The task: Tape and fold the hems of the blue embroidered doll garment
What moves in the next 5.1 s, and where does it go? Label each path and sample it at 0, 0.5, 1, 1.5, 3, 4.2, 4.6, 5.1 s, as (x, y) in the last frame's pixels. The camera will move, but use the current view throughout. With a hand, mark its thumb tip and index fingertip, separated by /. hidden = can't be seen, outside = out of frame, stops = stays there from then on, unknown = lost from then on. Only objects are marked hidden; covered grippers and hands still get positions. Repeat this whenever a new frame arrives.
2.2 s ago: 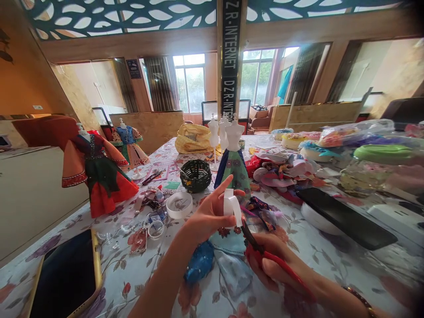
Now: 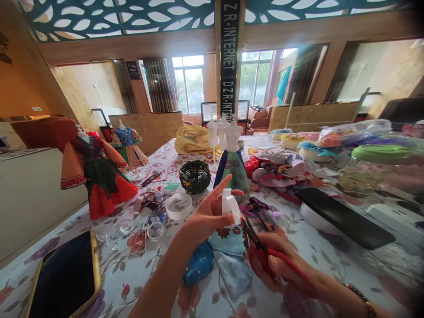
white double-sided tape roll: (229, 207) (229, 209) (229, 210) (232, 211) (247, 208) (245, 202) stops
red-handled scissors: (268, 255) (265, 256) (265, 256) (269, 235) (277, 224) (275, 222) (275, 222) (275, 217)
left hand: (237, 219)/(232, 176) (237, 221)/(234, 177) (238, 223)/(237, 178) (244, 217)/(241, 192) (251, 209)/(250, 219) (255, 213)/(252, 212) (257, 218)/(249, 212) (255, 220)/(251, 211)
right hand: (270, 260)/(260, 271) (265, 260)/(257, 268) (261, 258)/(258, 269) (259, 231)/(261, 247) (254, 224)/(263, 222) (255, 222)/(267, 221) (256, 222)/(267, 221) (255, 220)/(261, 213)

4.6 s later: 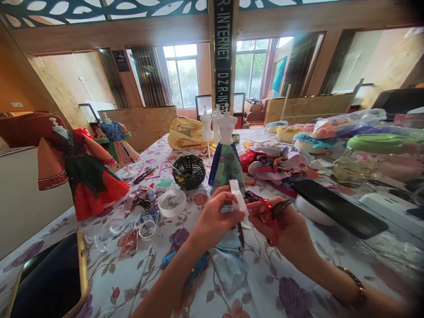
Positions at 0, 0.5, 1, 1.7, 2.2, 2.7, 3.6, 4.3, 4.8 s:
white double-sided tape roll: (237, 198) (238, 198) (235, 198) (222, 190) (222, 190) (225, 191) stops
red-handled scissors: (270, 217) (270, 212) (274, 212) (260, 235) (260, 234) (261, 234) (259, 234) (256, 241) (259, 235)
left hand: (251, 214)/(243, 208) (249, 215)/(245, 207) (243, 216)/(239, 205) (233, 205)/(225, 196) (234, 207)/(225, 198) (234, 210)/(230, 202) (239, 210)/(234, 199) (231, 204)/(226, 190) (236, 210)/(230, 197)
right hand: (251, 218)/(262, 216) (249, 216)/(256, 208) (253, 213)/(260, 206) (241, 233)/(254, 241) (239, 235)/(257, 241) (239, 235)/(258, 239) (237, 234)/(260, 240) (240, 244)/(258, 245) (244, 238)/(255, 241)

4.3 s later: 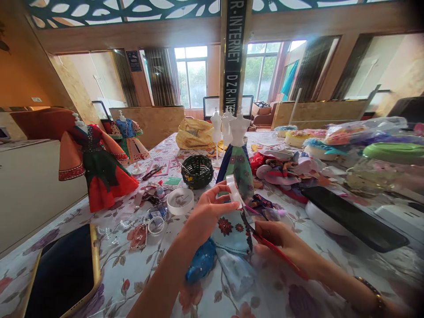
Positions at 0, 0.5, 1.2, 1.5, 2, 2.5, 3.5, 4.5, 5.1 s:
white double-sided tape roll: (233, 193) (236, 193) (240, 194) (241, 194) (243, 198) (246, 202) (240, 196) (244, 196) (245, 200)
red-handled scissors: (267, 244) (271, 238) (272, 235) (272, 235) (269, 238) (268, 238) (273, 235) stops
left hand: (244, 204)/(238, 190) (248, 211)/(242, 198) (252, 217)/(244, 205) (251, 217)/(244, 206) (254, 216)/(245, 204) (248, 212)/(246, 200) (258, 216)/(245, 203) (256, 221)/(247, 209) (258, 221)/(248, 206)
right hand: (250, 246)/(268, 248) (255, 240)/(266, 244) (251, 230)/(269, 240) (250, 231)/(272, 241) (248, 236)/(271, 241) (248, 235)/(269, 237) (253, 233)/(266, 241) (252, 228)/(268, 239) (249, 229)/(267, 237)

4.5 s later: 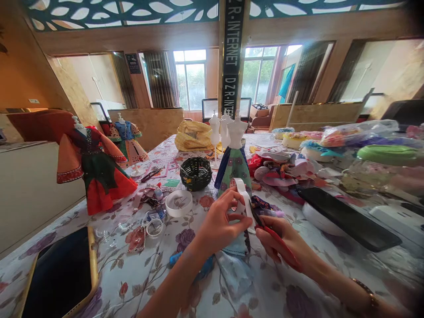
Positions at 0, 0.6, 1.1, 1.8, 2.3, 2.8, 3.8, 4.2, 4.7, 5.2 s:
left hand: (254, 222)/(245, 211) (256, 223)/(245, 208) (247, 210)/(238, 197) (253, 224)/(249, 212) (249, 224)/(252, 216) (254, 226)/(253, 216) (254, 219)/(245, 208) (253, 227)/(252, 215) stops
right hand: (250, 229)/(265, 241) (247, 230)/(265, 238) (251, 240)/(264, 246) (256, 231)/(266, 242) (255, 228)/(266, 241) (251, 229)/(267, 241) (258, 236)/(263, 243) (264, 236)/(263, 243) stops

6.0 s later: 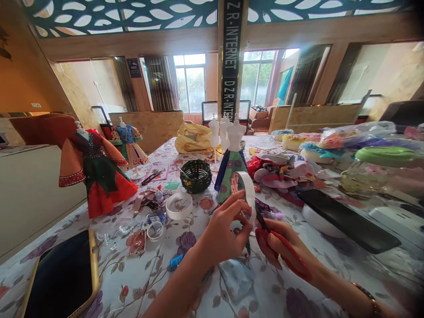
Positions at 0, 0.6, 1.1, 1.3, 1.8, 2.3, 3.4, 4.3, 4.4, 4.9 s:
white double-sided tape roll: (243, 195) (244, 195) (242, 191) (242, 191) (243, 195) (240, 196) (263, 215) (261, 212) (261, 213) (263, 218)
red-handled scissors: (274, 238) (273, 237) (273, 237) (273, 238) (272, 236) (270, 235) (292, 215) (297, 218) stops
left hand: (249, 228)/(255, 221) (250, 230)/(257, 222) (247, 229)/(254, 222) (246, 228)/(254, 222) (249, 228)/(252, 220) (248, 222)/(244, 213) (266, 246)/(262, 237) (260, 240)/(243, 226) (258, 244)/(242, 225) (257, 253)/(260, 219)
right hand: (263, 234)/(269, 248) (264, 234)/(267, 246) (261, 233)/(268, 246) (261, 233)/(268, 248) (258, 232)/(265, 244) (261, 231)/(266, 244) (268, 211)/(282, 212) (272, 211)/(285, 213) stops

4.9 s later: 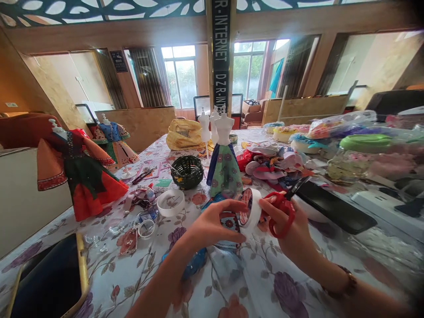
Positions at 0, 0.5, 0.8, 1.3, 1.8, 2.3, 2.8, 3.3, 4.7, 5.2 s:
white double-sided tape roll: (250, 209) (254, 214) (248, 207) (204, 193) (196, 194) stops
red-handled scissors: (284, 205) (283, 204) (280, 200) (260, 227) (262, 233) (266, 224) (261, 200) (269, 207) stops
thin white strip of tape: hidden hidden hidden hidden (235, 213) (234, 206) (227, 207) (227, 207) (226, 209) (218, 243)
left hand: (246, 243)/(249, 210) (259, 240)/(260, 236) (248, 223)/(250, 220) (200, 199)/(208, 197) (232, 214)/(233, 215) (237, 220)/(234, 222) (226, 217)/(226, 218) (223, 212)/(227, 215) (214, 200)/(214, 197) (204, 234)/(200, 228)
right hand: (260, 200)/(271, 205) (261, 197)/(271, 205) (265, 191)/(266, 200) (251, 212)/(260, 251) (256, 215)/(270, 268) (268, 205)/(260, 239) (257, 197)/(258, 192) (273, 198)/(268, 204) (241, 212)/(243, 218) (238, 248)/(233, 223)

